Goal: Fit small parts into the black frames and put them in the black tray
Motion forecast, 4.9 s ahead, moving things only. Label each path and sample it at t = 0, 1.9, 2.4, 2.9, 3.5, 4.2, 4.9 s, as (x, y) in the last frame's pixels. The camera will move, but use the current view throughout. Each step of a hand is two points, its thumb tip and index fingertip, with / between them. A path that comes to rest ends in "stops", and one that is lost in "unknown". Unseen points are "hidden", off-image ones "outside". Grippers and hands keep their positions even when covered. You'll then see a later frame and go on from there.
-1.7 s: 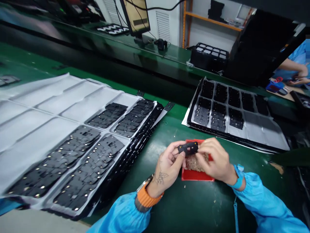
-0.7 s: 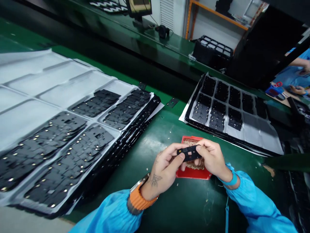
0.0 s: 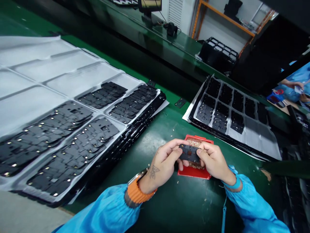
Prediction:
black plastic frame: (189, 153) (211, 140) (224, 135) (208, 134) (179, 141) (184, 147) (189, 158)
black plastic frame: (180, 103) (176, 122) (173, 123) (170, 125) stops
black plastic frame: (151, 83) (151, 83) (160, 121) (165, 147) (146, 152) stops
left hand: (183, 147)/(187, 144) (175, 123)/(173, 114) unknown
right hand: (197, 149)/(201, 159) (222, 142)/(218, 150) (235, 136)/(229, 145) (217, 134)/(216, 141) (192, 146)/(189, 148) (194, 154)/(196, 157) (195, 153)/(198, 155)

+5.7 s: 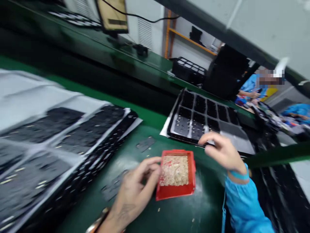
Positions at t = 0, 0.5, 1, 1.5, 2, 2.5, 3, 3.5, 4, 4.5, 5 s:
black plastic frame: (145, 144) (145, 144) (145, 144) (152, 140) (153, 156) (143, 157) (147, 156) (153, 160) (156, 164) stops

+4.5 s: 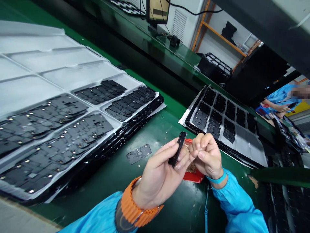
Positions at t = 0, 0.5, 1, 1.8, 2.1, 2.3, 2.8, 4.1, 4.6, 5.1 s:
black plastic frame: (177, 150) (178, 150) (187, 151) (179, 145) (181, 150) (178, 151) (176, 152) (179, 150) (178, 152) (174, 153)
left hand: (182, 144)/(177, 154) (183, 146)/(178, 156) (192, 148)/(188, 149) (183, 143)/(182, 144) (186, 148)/(188, 144) (186, 149)/(187, 144) (185, 150)/(188, 147) (185, 149)/(187, 144) (184, 156)/(191, 144) (179, 156)/(188, 145)
right hand: (198, 154)/(202, 149) (196, 152)/(199, 147) (201, 136)/(200, 133) (197, 139)/(196, 139) (192, 148)/(188, 144) (188, 151)/(184, 150) (187, 155)/(181, 154) (194, 152)/(191, 152) (185, 161)/(179, 157) (180, 163)/(175, 158)

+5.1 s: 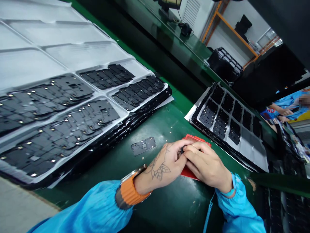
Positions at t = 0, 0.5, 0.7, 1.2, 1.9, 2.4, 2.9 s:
black plastic frame: (182, 151) (189, 146) (191, 144) (189, 146) (189, 146) (190, 148) (190, 149)
left hand: (185, 154)/(195, 143) (189, 150)/(195, 139) (188, 147)/(194, 138) (186, 147)/(189, 141) (186, 146)/(189, 139) (186, 147)/(192, 142) (185, 142)/(189, 141)
right hand: (186, 161)/(183, 156) (193, 159)/(194, 151) (208, 144)/(206, 140) (195, 146)/(192, 143) (196, 145)/(190, 141) (197, 141)/(193, 145) (197, 144)/(199, 152)

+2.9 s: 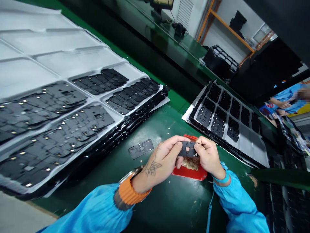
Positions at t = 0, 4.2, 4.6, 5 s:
left hand: (183, 142)/(187, 141) (179, 146)/(178, 145) (187, 148)/(185, 148) (185, 152)/(187, 146)
right hand: (195, 143)/(198, 152) (207, 151)/(198, 145) (196, 156)/(190, 150) (188, 157)/(183, 151)

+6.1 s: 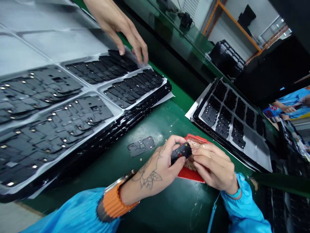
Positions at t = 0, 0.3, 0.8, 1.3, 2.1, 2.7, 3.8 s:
black plastic frame: (181, 153) (185, 153) (185, 151) (180, 156) (179, 157) (183, 146) (188, 154)
left hand: (184, 155)/(185, 144) (186, 155)/(189, 147) (185, 155)/(191, 145) (183, 160)/(190, 146) (183, 161)/(190, 148) (183, 150)/(184, 137) (183, 152)/(188, 145)
right hand: (195, 163)/(194, 160) (204, 156)/(199, 154) (196, 163)/(194, 157) (186, 168)/(183, 166) (186, 170)/(181, 167) (200, 152)/(201, 156) (197, 148)/(197, 155)

